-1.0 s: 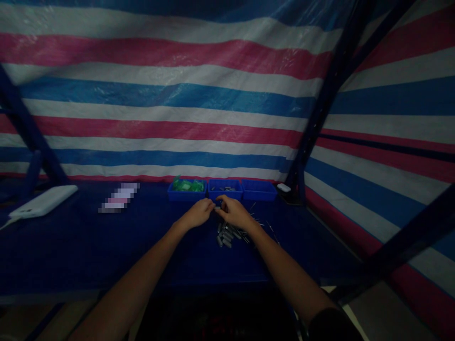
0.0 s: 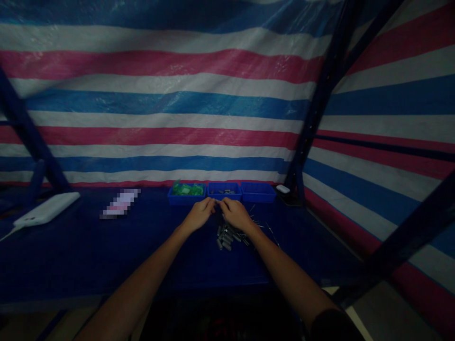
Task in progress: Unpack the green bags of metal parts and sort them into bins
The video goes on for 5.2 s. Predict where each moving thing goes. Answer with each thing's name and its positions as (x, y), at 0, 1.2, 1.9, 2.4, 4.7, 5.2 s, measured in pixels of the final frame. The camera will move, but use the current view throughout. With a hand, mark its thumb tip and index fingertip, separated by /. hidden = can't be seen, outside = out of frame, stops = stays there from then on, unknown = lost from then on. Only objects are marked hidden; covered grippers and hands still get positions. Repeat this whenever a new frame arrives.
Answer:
small gray cylindrical part: (217, 201) (217, 204) (216, 202) (240, 176) hidden hidden
left hand: (214, 199)/(216, 208) (214, 202)/(214, 211) (212, 198)/(214, 205) (221, 210)/(227, 208) stops
right hand: (220, 202)/(221, 207) (217, 208)/(215, 205) (217, 207)/(217, 200) (239, 181)/(240, 178) unknown

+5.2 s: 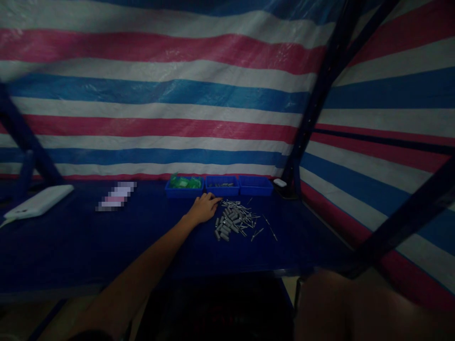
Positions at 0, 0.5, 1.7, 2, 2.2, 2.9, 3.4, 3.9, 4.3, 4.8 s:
left hand: (217, 205)/(221, 200) (214, 200)/(212, 202) (213, 193)/(212, 201) (215, 195)/(214, 195) (213, 193)/(213, 197) (207, 202)/(209, 206) (210, 195)/(211, 194) (215, 207)/(218, 206) (214, 202)/(214, 207) (216, 196)/(214, 207)

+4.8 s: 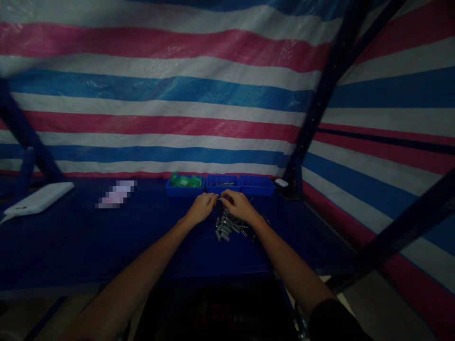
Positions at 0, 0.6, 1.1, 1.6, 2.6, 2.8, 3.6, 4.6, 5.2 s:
thin metal pin: (220, 197) (240, 184) hidden hidden hidden hidden hidden hidden hidden
thin metal pin: hidden hidden hidden hidden (220, 200) (219, 197) (246, 176) hidden hidden
thin metal pin: hidden hidden hidden hidden hidden hidden hidden (219, 205) (224, 196)
left hand: (217, 196)/(215, 207) (219, 206)/(220, 206) (218, 193)/(217, 201) (220, 196)/(220, 199) (215, 200)/(216, 203) (215, 195)/(215, 200) (221, 205)/(220, 202) (215, 207)/(215, 205) (220, 197)/(220, 197)
right hand: (221, 200)/(220, 201) (240, 187)/(241, 184) (224, 197)/(224, 198) (227, 191)/(227, 195) (224, 198)/(224, 199) (224, 199)/(224, 201) (246, 182)/(250, 181) (228, 198)/(227, 198) (227, 194)/(227, 198)

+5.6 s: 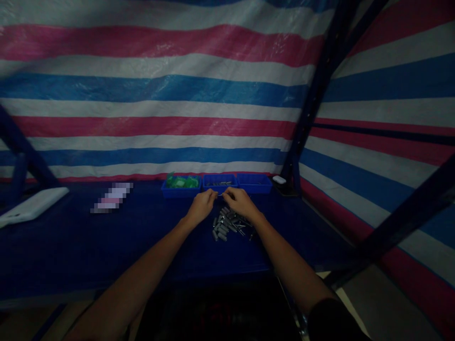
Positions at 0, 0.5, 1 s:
right hand: (224, 192)/(225, 197) (247, 189)/(251, 191) (237, 194)/(241, 199)

